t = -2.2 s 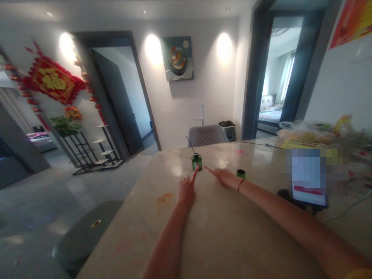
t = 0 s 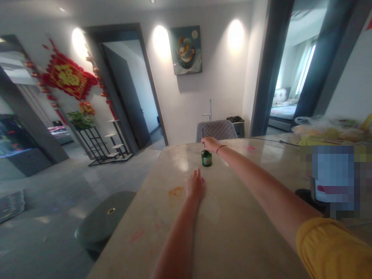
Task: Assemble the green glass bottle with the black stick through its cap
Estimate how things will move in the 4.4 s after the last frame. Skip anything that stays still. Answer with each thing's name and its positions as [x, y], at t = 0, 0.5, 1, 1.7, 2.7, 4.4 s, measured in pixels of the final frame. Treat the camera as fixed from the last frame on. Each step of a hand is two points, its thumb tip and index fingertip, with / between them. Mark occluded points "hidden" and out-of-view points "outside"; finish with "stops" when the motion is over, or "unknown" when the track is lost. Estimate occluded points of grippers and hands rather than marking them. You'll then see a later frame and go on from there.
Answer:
thin black stick: [204, 140] [206, 137] [211, 131] [235, 185] stops
short white wick stick: hidden hidden hidden hidden [205, 150] [237, 178]
right hand: [206, 148]/[202, 145] [207, 149]/[203, 144] [208, 132]/[208, 131] [211, 153]/[208, 153] [206, 149]/[205, 148] [245, 169]/[245, 164]

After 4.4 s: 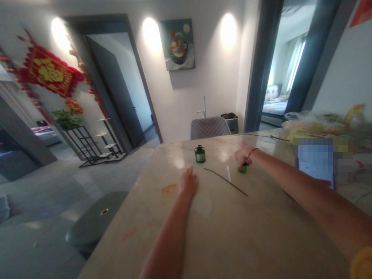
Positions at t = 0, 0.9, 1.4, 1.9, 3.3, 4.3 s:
green glass bottle: [200, 155] [200, 155] [200, 155] [200, 155] [200, 155] [200, 172]
green bottle cap: [242, 167] [200, 138] [199, 144] [199, 144] [199, 144] [200, 159]
short white wick stick: [228, 174] [228, 174] [228, 174] [262, 175] [233, 169] [233, 169]
left hand: [195, 175]/[194, 168] [195, 176]/[194, 168] [195, 176]/[194, 168] [195, 175]/[194, 168] [195, 176]/[194, 168] [206, 179]/[198, 171]
right hand: [236, 164]/[236, 160] [198, 143]/[200, 136] unknown

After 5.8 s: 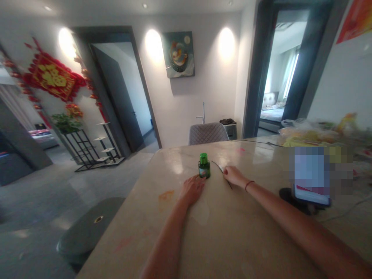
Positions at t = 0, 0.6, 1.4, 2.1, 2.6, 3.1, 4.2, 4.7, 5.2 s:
green glass bottle: [204, 170] [204, 170] [204, 170] [205, 170] [208, 175] [212, 184] [215, 192] [215, 194] [209, 192]
green bottle cap: [203, 158] [203, 158] [203, 158] [205, 157] [209, 161] [213, 169] [217, 177] [216, 178] [211, 178]
thin black stick: [223, 174] [218, 165] stops
left hand: [203, 184]/[205, 178] [193, 168]/[191, 182] [184, 169]/[187, 184] [187, 170]/[194, 181] [193, 174]/[195, 184] [198, 185]/[198, 191] [204, 201]/[205, 198] [210, 216]/[213, 211] unknown
right hand: [226, 174]/[224, 176] [224, 162]/[231, 176] [217, 157]/[218, 168] [201, 161]/[200, 152] [204, 165]/[203, 155] [209, 172]/[209, 161] [217, 184]/[214, 170] [216, 185]/[214, 170] [211, 185]/[210, 173]

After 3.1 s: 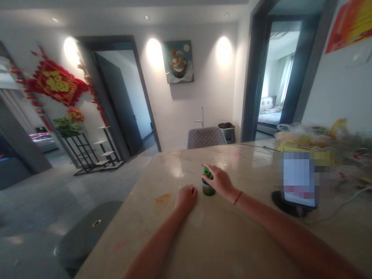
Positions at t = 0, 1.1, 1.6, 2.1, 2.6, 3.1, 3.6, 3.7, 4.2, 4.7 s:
green glass bottle: [208, 188] [210, 196] [209, 198] [204, 195] [206, 194] [201, 195] [202, 196] [202, 195] [205, 196] [205, 195]
green bottle cap: [208, 173] [211, 181] [211, 182] [206, 182] [209, 178] [204, 185] [206, 189] [208, 188] [211, 187] [211, 187]
left hand: [195, 189]/[195, 195] [199, 204]/[201, 201] [205, 219]/[207, 214] unknown
right hand: [204, 176]/[205, 166] [211, 188]/[209, 174] [211, 189]/[209, 174] [206, 188]/[205, 177] [209, 184]/[209, 173] [204, 193]/[202, 181] [207, 197]/[203, 185] [207, 195]/[205, 184] [207, 195]/[209, 186] [212, 195]/[205, 182]

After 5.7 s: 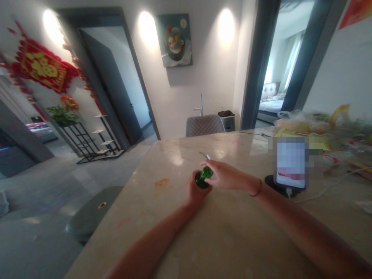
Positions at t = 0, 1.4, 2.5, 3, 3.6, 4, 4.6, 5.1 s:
green bottle cap: [206, 173] [208, 174] [223, 165] [228, 165] [230, 167] stops
thin black stick: [204, 155] [204, 155] [204, 155] [204, 155] [204, 155] [207, 162] [205, 172] [214, 158]
right hand: [206, 181]/[199, 167] [206, 183]/[201, 169] [223, 170]/[219, 164] [228, 171]/[229, 166] [219, 164]/[221, 166] [216, 176]/[218, 176] [218, 176]/[218, 176] [223, 144]/[224, 147]

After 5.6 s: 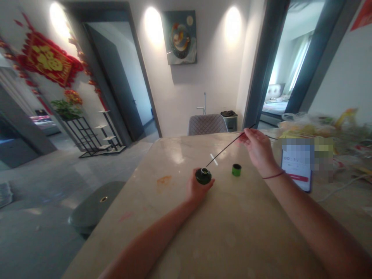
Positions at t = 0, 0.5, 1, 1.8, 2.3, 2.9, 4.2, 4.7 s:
thin black stick: [231, 144] [222, 153] [216, 159] [218, 161] [218, 161] [209, 153] [205, 157] [205, 157]
short white wick stick: [214, 159] [214, 159] [214, 159] [213, 158] [211, 160] [225, 138] [202, 154] [201, 155]
left hand: [213, 180]/[202, 171] [214, 182]/[204, 172] [214, 182]/[204, 171] [214, 182]/[203, 172] [215, 182]/[203, 172] [212, 181]/[201, 169] [202, 182]/[199, 168] [203, 182]/[200, 168]
right hand: [245, 129]/[246, 132] [227, 141]/[229, 143] [215, 152]/[214, 154] [213, 159]/[213, 162] [218, 161]/[217, 162] [231, 138]/[229, 138] [202, 152]/[199, 150] [202, 150]/[197, 146]

